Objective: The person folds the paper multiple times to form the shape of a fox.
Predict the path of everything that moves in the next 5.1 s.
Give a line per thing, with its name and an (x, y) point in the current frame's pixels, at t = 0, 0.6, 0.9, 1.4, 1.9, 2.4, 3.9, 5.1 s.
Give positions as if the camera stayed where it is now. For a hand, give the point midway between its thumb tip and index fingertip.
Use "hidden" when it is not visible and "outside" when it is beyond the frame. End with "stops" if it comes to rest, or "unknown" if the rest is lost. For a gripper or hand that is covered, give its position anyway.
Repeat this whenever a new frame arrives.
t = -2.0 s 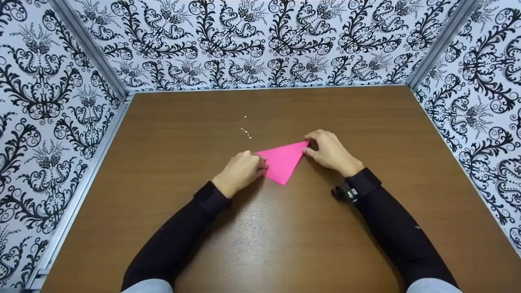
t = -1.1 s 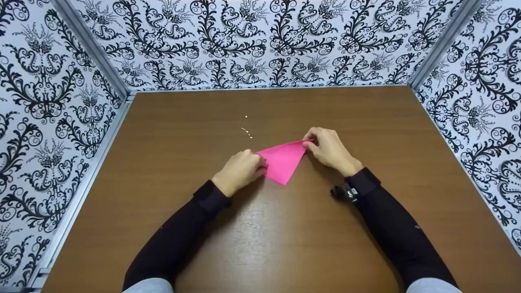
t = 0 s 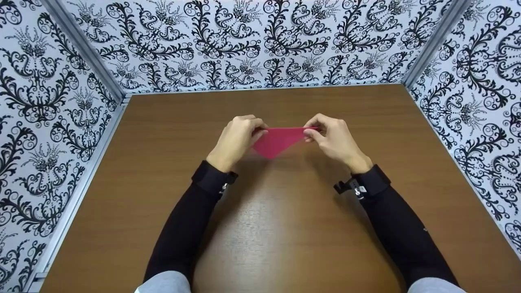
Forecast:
pink origami paper: (275, 140) (273, 142) (275, 151) (276, 154) (268, 145) (256, 135) (278, 150) (282, 139)
left hand: (269, 133) (271, 137) (276, 143) (276, 145) (267, 137) (252, 127) (277, 144) (248, 128)
right hand: (306, 133) (294, 132) (284, 142) (283, 146) (292, 138) (310, 127) (284, 146) (299, 135)

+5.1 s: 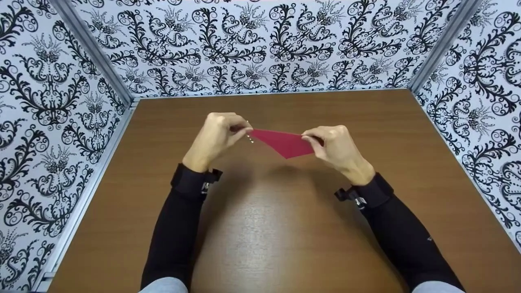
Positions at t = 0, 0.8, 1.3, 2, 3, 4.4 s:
pink origami paper: (287, 143) (289, 143) (287, 153) (282, 164) (278, 169) (277, 167)
left hand: (253, 132) (248, 125) (269, 141) (261, 151) (259, 158) (268, 175)
right hand: (304, 139) (308, 138) (303, 145) (296, 154) (295, 174) (282, 189)

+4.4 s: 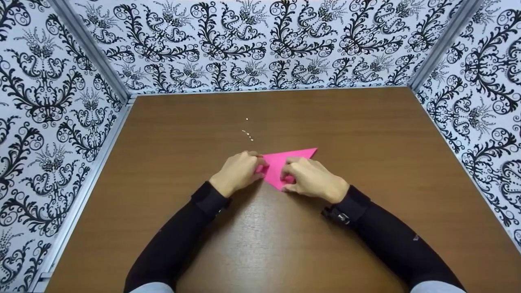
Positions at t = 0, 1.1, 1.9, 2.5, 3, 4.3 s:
right hand: (283, 187) (288, 186) (283, 180) (280, 178) (281, 175) (278, 158)

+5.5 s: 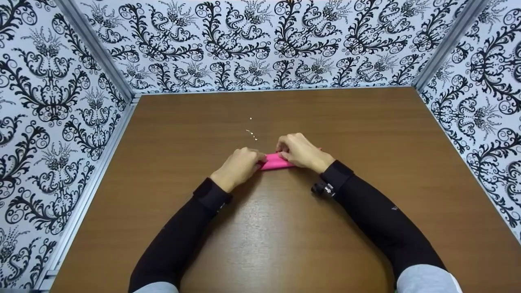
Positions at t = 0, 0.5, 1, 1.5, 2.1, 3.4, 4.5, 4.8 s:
left hand: (265, 166) (265, 166) (266, 167) (268, 165) (279, 171) (277, 176) (267, 179) (260, 180)

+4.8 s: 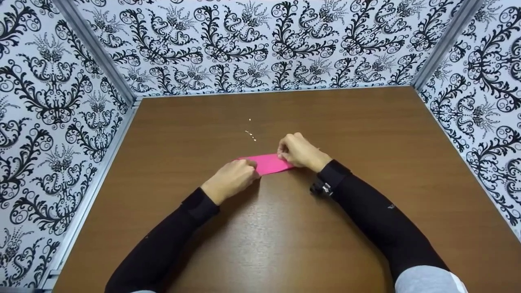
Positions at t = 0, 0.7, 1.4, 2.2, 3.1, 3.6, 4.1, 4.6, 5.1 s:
left hand: (258, 180) (261, 175) (275, 172) stops
right hand: (280, 158) (281, 158) (281, 157) (282, 158) (284, 162) (282, 169) (282, 171) (283, 171) (287, 170)

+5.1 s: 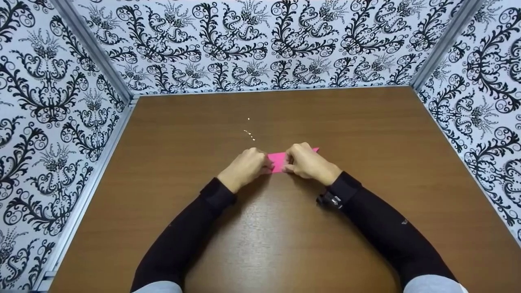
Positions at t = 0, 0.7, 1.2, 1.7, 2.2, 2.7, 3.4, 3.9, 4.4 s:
right hand: (286, 170) (288, 171) (300, 169) (307, 168) (307, 168) (309, 156) (307, 153) (308, 152) (308, 147)

